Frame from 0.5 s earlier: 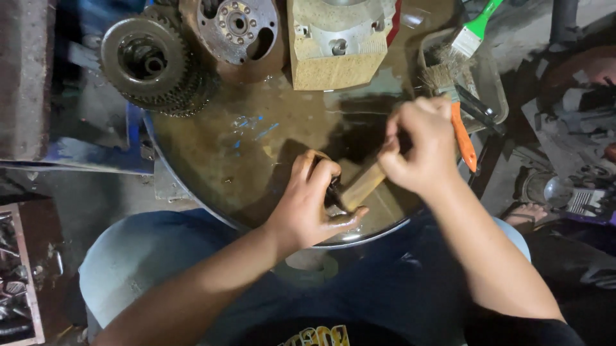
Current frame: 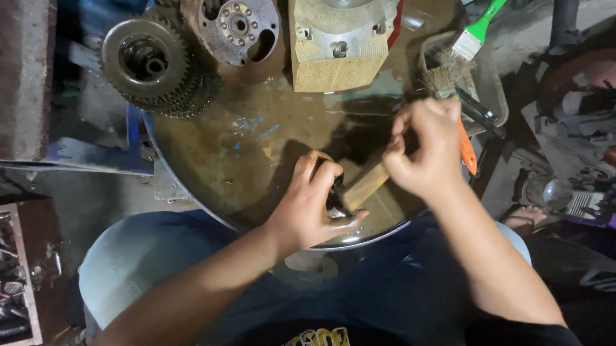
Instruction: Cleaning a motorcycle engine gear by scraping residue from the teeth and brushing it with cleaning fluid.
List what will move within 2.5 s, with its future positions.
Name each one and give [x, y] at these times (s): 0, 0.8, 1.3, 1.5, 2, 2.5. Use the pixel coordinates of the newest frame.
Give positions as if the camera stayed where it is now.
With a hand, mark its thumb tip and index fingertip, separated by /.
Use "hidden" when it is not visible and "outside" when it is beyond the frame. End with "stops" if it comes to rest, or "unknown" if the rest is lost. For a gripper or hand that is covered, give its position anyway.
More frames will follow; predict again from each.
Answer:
wooden-handled scrub brush: [385, 167] [387, 165] [380, 172] [362, 198] [374, 182] [391, 165]
left hand: [359, 217]/[340, 177] [360, 218]/[341, 180] [358, 215]/[338, 179] [345, 211]/[339, 181] [359, 215]/[336, 185] [361, 220]/[338, 180]
right hand: [393, 144]/[398, 136] [394, 140]/[399, 132] [383, 149]/[389, 141] [350, 190]/[356, 185] [366, 166]/[371, 154] [390, 141]/[399, 128]

